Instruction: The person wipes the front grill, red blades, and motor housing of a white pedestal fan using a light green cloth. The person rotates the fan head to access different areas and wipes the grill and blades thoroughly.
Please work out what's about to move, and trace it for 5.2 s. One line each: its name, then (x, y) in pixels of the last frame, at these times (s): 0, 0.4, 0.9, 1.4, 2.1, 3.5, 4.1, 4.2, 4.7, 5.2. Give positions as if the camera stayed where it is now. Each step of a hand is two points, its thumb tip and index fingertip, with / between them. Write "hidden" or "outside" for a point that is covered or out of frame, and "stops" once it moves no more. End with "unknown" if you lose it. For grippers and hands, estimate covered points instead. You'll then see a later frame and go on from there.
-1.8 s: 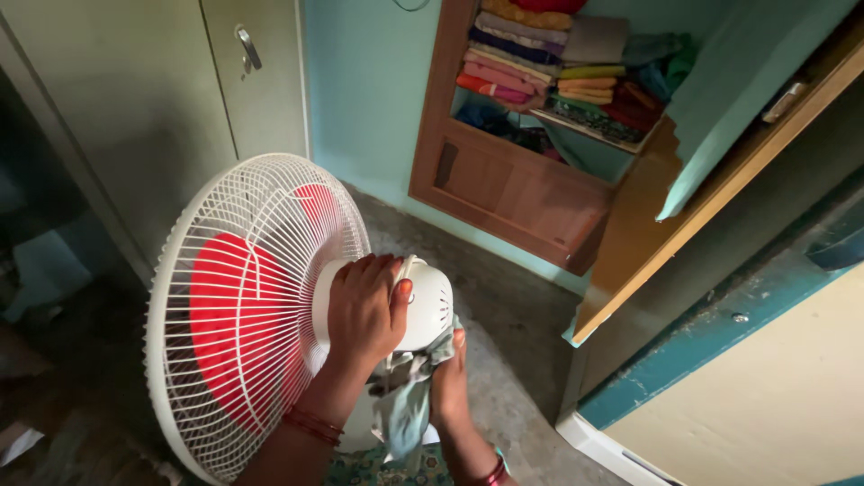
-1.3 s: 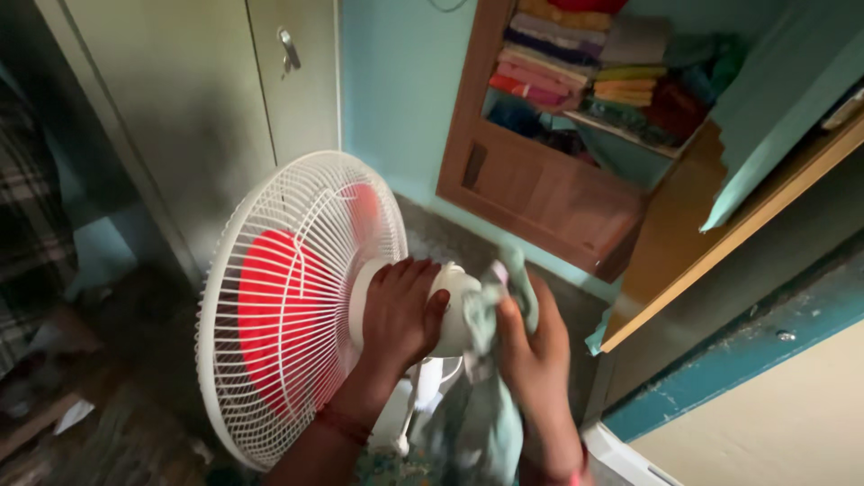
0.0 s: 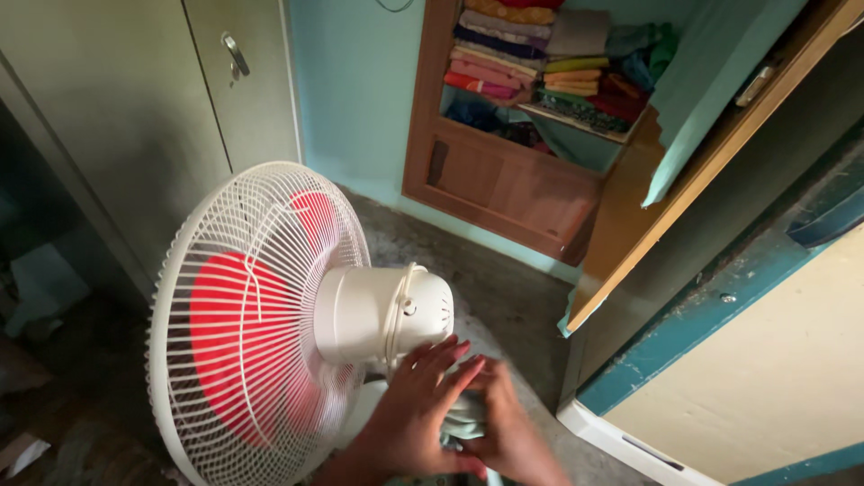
light green cloth: (464, 412) (448, 365) (441, 295) (440, 289) (443, 348) (441, 295) (428, 295) (425, 273) (419, 335) (437, 280)
white pedestal fan with red blades: (297, 321) (297, 321) (298, 316) (291, 309) stops
left hand: (479, 465)/(471, 361) (452, 382)/(411, 325) (391, 277)/(389, 247) (409, 285)/(397, 262) (420, 289)/(394, 264) (406, 285)/(393, 266) (397, 286)/(396, 259) (396, 287)/(395, 261) (392, 280)/(390, 258) (402, 283)/(388, 257)
right hand: (457, 444)/(465, 373) (488, 444)/(515, 337) (424, 307)/(454, 268) (425, 301)/(439, 263) (435, 354)/(459, 319) (433, 307)/(447, 276) (413, 307)/(420, 271) (412, 282)/(419, 256) (412, 369)/(430, 319) (420, 255)/(426, 239)

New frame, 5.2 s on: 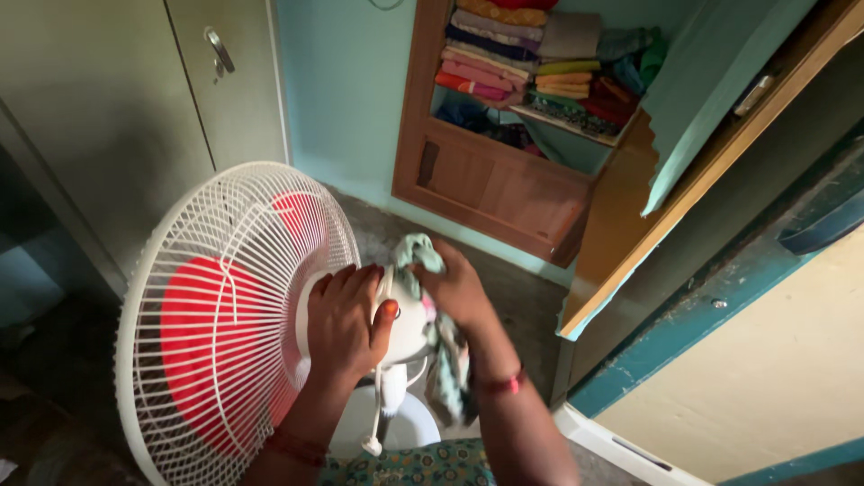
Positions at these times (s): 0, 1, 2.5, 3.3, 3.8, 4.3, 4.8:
light green cloth: (429, 290) (418, 292) (418, 285) (426, 303) (439, 281) (441, 355) (424, 297)
right hand: (412, 266)/(418, 248) (415, 285)/(412, 243) (410, 297)/(421, 260) (404, 327)/(446, 286) (418, 293)/(468, 258) (413, 369)/(462, 334) (398, 317)/(445, 272)

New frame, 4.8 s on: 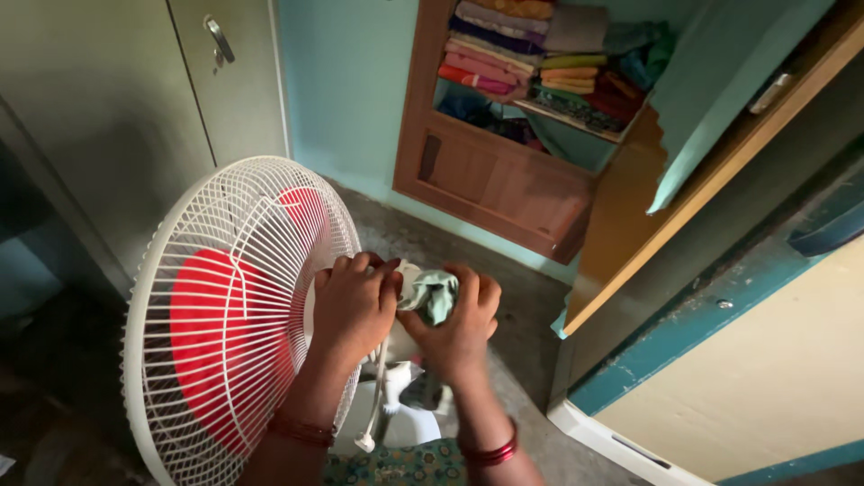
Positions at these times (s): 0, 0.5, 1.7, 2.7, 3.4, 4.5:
light green cloth: (432, 294) (449, 365) (447, 335) (475, 400) (455, 435) (480, 368)
white pedestal fan with red blades: (278, 319) (286, 331) (283, 327) (298, 334) (298, 334) (281, 318)
left hand: (396, 279)/(395, 266) (385, 283)/(395, 267) (383, 282)/(392, 273) (465, 431)/(452, 400) (436, 415)/(424, 401) (376, 310)/(370, 275)
right hand: (405, 315)/(452, 270) (413, 378)/(474, 329) (418, 344)/(460, 299) (524, 369)/(473, 362) (476, 423)/(481, 405) (404, 351)/(395, 312)

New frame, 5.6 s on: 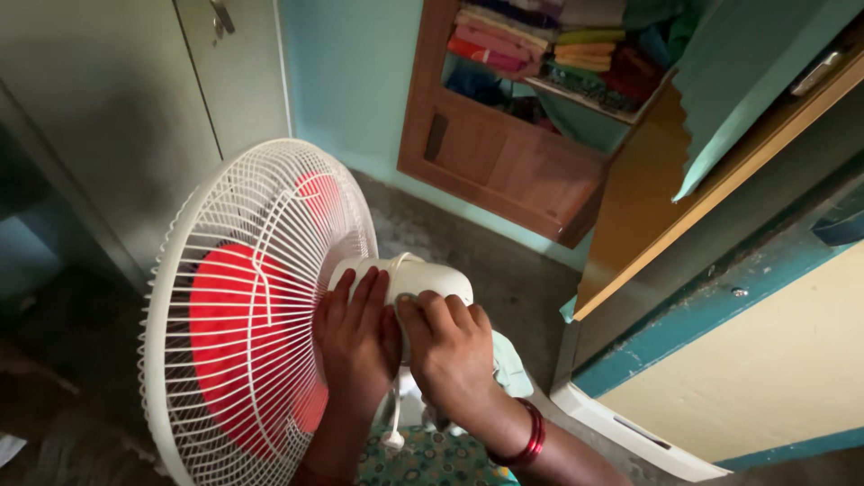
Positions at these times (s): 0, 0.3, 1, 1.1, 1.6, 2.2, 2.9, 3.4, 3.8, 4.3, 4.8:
light green cloth: (505, 367) (435, 352) (481, 327) (482, 331) (482, 324) (482, 316) (474, 335) (479, 331) (478, 342) (478, 343) (447, 391)
right hand: (414, 330)/(403, 295) (448, 366)/(426, 341) (423, 300)/(401, 298) (407, 305)/(387, 305) (444, 290)/(434, 282) (412, 294)/(399, 284) (420, 269)/(399, 267) (406, 276)/(400, 268) (426, 286)/(414, 273) (431, 290)/(422, 273) (445, 342)/(442, 327)

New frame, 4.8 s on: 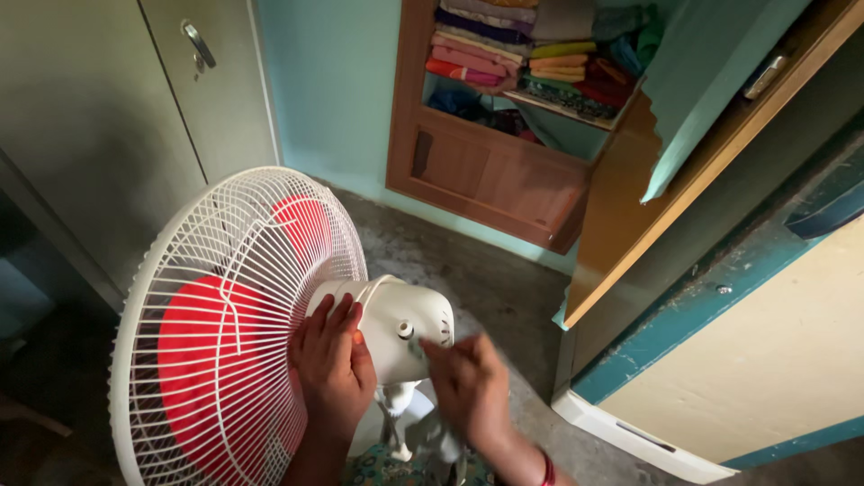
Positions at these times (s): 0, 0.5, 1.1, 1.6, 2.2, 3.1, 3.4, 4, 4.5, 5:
light green cloth: (435, 412) (459, 378) (395, 418) (382, 419) (385, 425) (384, 430) (384, 394) (378, 422) (408, 399) (423, 382)
right hand: (431, 362)/(427, 347) (433, 293)/(434, 282) (399, 391)/(390, 370) (391, 371)/(383, 341) (372, 310)/(376, 299) (369, 324)/(371, 297) (396, 377)/(383, 347) (368, 345)/(376, 308) (430, 378)/(421, 357) (432, 272)/(421, 265)

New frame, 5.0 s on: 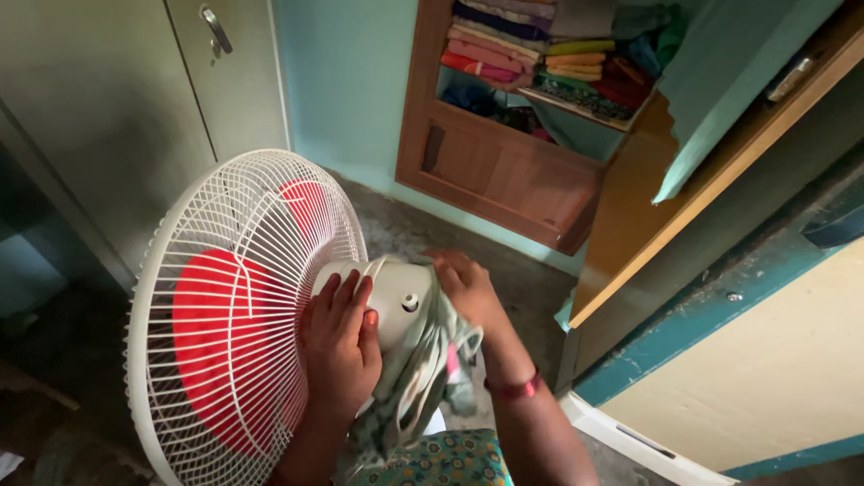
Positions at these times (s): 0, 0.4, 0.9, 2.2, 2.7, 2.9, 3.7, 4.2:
light green cloth: (425, 364) (410, 383) (418, 379) (441, 404) (445, 378) (435, 381) (445, 377) (410, 320)
left hand: (372, 309)/(368, 276) (367, 308)/(364, 274) (419, 310)/(363, 270) (413, 317)/(381, 268) (412, 320)/(382, 269) (413, 320)/(383, 270) (359, 301)/(369, 272) (388, 328)/(346, 287)
right hand: (438, 258)/(427, 252) (425, 359)/(447, 316) (436, 330)/(437, 282) (461, 354)/(453, 325) (464, 329)/(460, 322) (455, 324)/(454, 320) (467, 295)/(468, 297) (410, 314)/(414, 277)

